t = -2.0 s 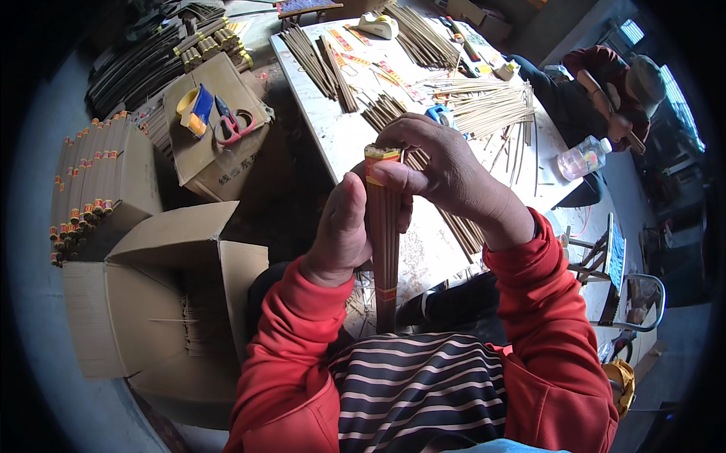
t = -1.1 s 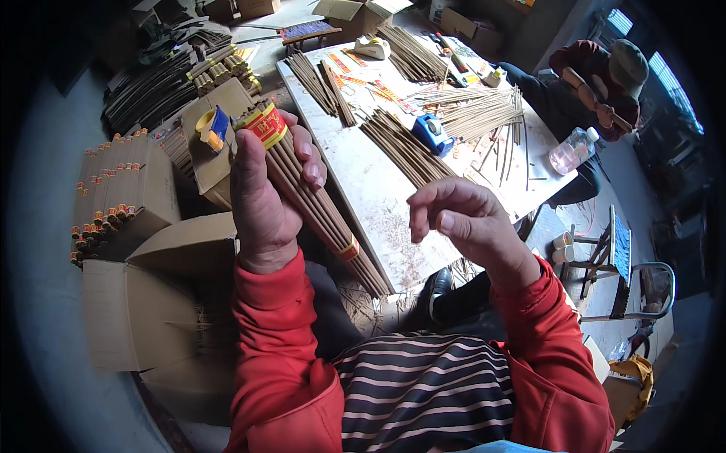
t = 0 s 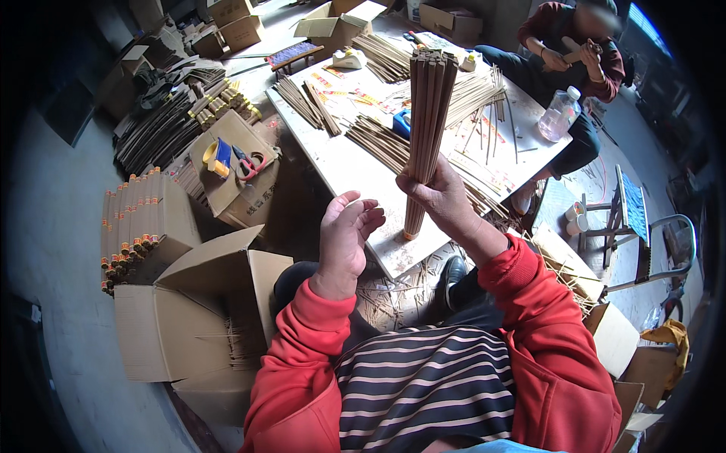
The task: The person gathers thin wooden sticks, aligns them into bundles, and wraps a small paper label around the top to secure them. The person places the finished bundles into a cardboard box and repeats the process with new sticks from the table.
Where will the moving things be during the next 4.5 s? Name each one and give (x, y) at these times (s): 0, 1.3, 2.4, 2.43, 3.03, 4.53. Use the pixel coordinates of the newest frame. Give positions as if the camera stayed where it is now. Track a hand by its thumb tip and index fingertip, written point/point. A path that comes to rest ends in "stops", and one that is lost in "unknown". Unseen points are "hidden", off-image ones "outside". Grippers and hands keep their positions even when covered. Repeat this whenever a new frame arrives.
bundle of thin brown sticks: (424, 153) (383, 240) (391, 234) stops
left hand: (360, 202)/(357, 194) (316, 130)/(314, 115) (343, 154)/(316, 98) (345, 154)/(318, 98) (330, 191)/(324, 104) (345, 189)/(324, 152)
right hand: (400, 176)/(408, 165) (383, 275)/(389, 266) (391, 280)/(405, 273) (391, 280)/(406, 275) (392, 280)/(405, 274) (392, 275)/(394, 262)

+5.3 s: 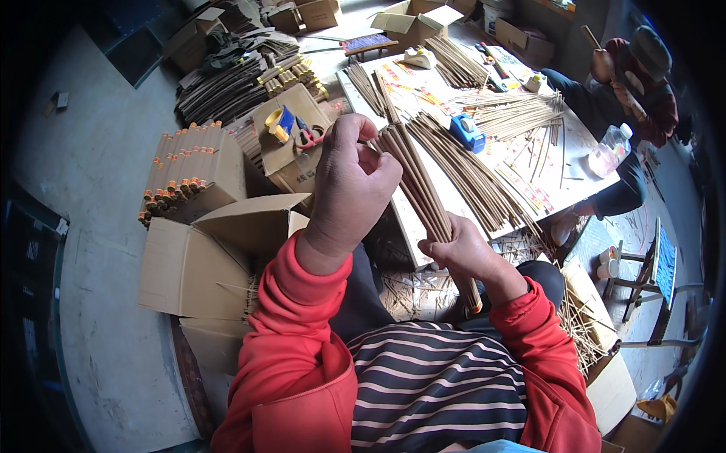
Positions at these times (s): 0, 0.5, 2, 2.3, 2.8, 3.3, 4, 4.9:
bundle of thin brown sticks: (432, 215) (433, 217) (431, 219) (433, 219) (435, 220) (430, 221) (421, 224) (416, 216)
left hand: (386, 154)/(373, 134) (385, 157)/(378, 134) (388, 153)/(385, 128) (396, 158)/(393, 123) (399, 159)/(393, 124) (398, 157)/(401, 104) (399, 132)/(399, 110) (410, 130)/(408, 108)
right hand: (421, 246)/(425, 233) (421, 247)/(426, 235) (421, 255)/(428, 247) (424, 259)/(431, 252) (424, 263)/(434, 260) (421, 272)/(431, 267) (416, 266)/(427, 263) (401, 234)/(406, 225)

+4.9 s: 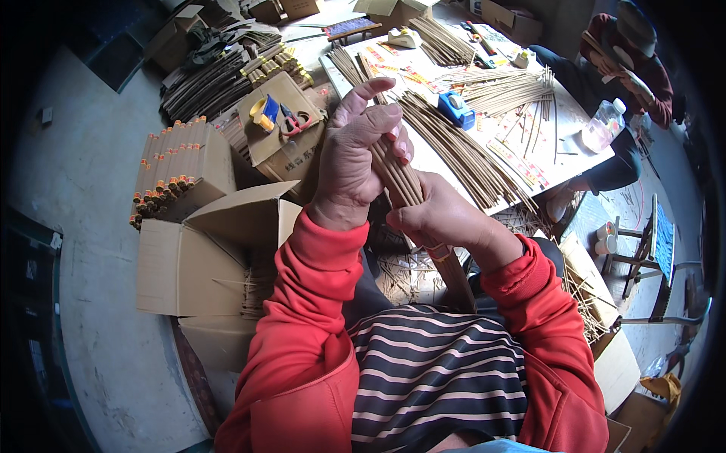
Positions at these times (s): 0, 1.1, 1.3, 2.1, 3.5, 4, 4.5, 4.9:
bundle of thin brown sticks: (406, 195) (409, 192) (409, 194) (408, 192) (385, 310) (405, 271) (403, 239) (405, 235)
left hand: (394, 105)/(391, 84) (407, 122)/(389, 77) (403, 121)/(397, 69) (398, 118)/(390, 75) (470, 275)/(466, 265) (452, 255)/(446, 244) (442, 226)/(438, 220) (445, 223)/(442, 218)
right hand: (392, 215)/(396, 206) (393, 213)/(393, 191) (394, 219)/(394, 200) (394, 216)/(396, 202) (452, 229)/(462, 210) (488, 155)/(491, 154) (504, 162)/(508, 158) (510, 154)/(511, 156)

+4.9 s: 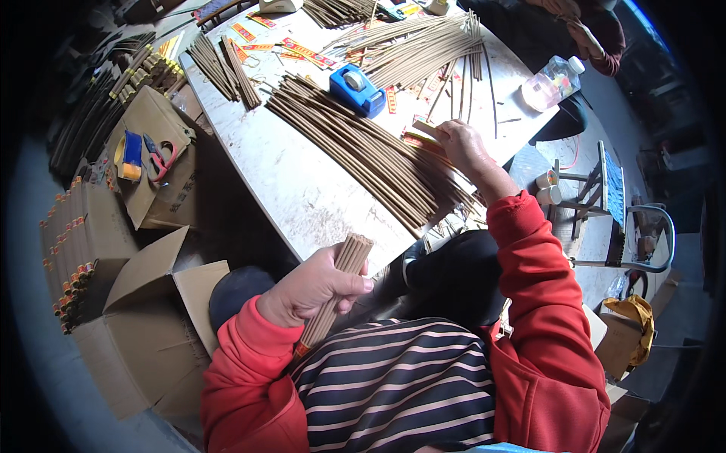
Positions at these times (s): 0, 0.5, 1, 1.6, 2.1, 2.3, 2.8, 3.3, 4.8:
bundle of thin brown sticks: (326, 314) (322, 306) (320, 316) (317, 330) (310, 372) (315, 390) (325, 396) (342, 396) (356, 401)
red and yellow paper label: (431, 131) (422, 135) (420, 132) (482, 101) (359, 322) (359, 346) (387, 342) (384, 324) (399, 324)
left hand: (372, 284)/(365, 272) (365, 279)/(359, 268) (366, 288)/(359, 275) (364, 300)/(357, 284) (358, 344)/(355, 304) (363, 362)/(351, 347) (378, 363)/(375, 321) (392, 355)/(395, 316) (393, 342)/(385, 292)
right hand: (438, 134)/(439, 135) (431, 140)/(435, 138) (425, 136)/(434, 132) (475, 91)/(477, 92) (369, 316)/(373, 314) (366, 338)/(354, 318) (400, 353)/(398, 349) (390, 338)/(400, 333) (400, 344)/(421, 322)

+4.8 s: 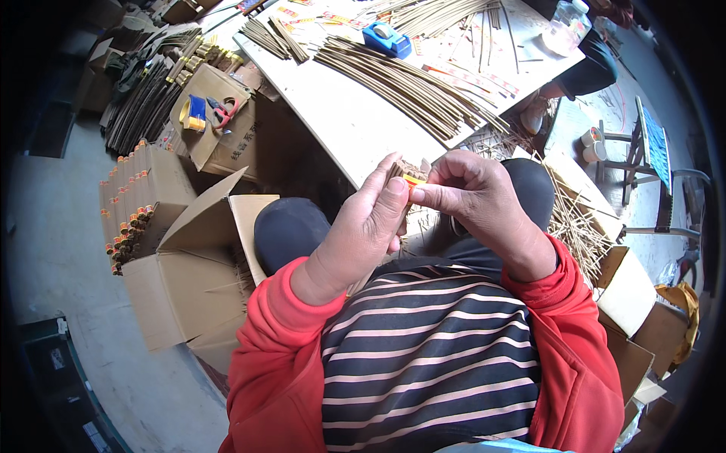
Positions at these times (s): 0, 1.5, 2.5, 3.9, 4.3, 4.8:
bundle of thin brown sticks: (369, 270) (444, 207) (451, 210) (433, 267) (426, 270) (418, 265)
red and yellow paper label: (413, 181) (442, 218) (459, 219) (464, 228) (472, 251) (469, 258)
left hand: (398, 176)/(405, 164) (439, 206)/(413, 163) (457, 216)/(415, 159) (476, 231)/(474, 250) (450, 233)/(472, 242) (452, 214)/(467, 245)
right hand: (413, 197)/(438, 189) (444, 238)/(436, 186) (459, 236)/(470, 227) (480, 242)/(465, 220) (483, 246)/(466, 231) (482, 252)/(469, 238)

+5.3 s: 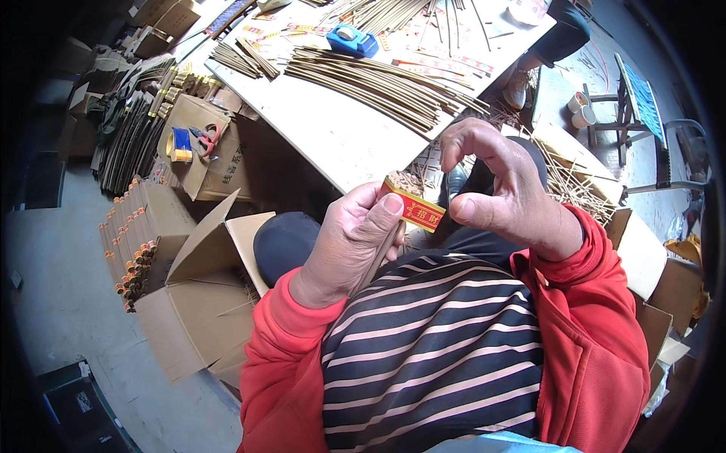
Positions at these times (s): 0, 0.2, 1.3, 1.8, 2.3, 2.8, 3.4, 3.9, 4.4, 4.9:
bundle of thin brown sticks: (377, 258) (375, 252) (369, 254) (415, 123) (283, 147) (258, 143) (263, 147) (268, 150) (277, 161) (276, 163)
red and yellow paper label: (415, 210) (407, 203) (398, 207) (386, 133) (259, 112) (246, 113) (251, 112) (255, 111) (256, 106) (259, 106)
piece of clear tape: hidden hidden hidden hidden hidden hidden (389, 47) (389, 37) (255, 105) (252, 105)
left hand: (395, 194)/(415, 199) (390, 191)/(395, 187) (375, 185)/(426, 191) (393, 144)/(437, 125) (229, 120)/(280, 101) (223, 117)/(261, 107) unknown
right hand: (442, 234)/(444, 181) (398, 221)/(419, 202) (415, 234)/(391, 175) (410, 196)/(406, 95) (325, 15)/(325, 24) (363, 40)/(373, 40) (384, 44)/(385, 49) (385, 41)/(389, 46) (263, 110)/(259, 104) (259, 106)/(255, 100)

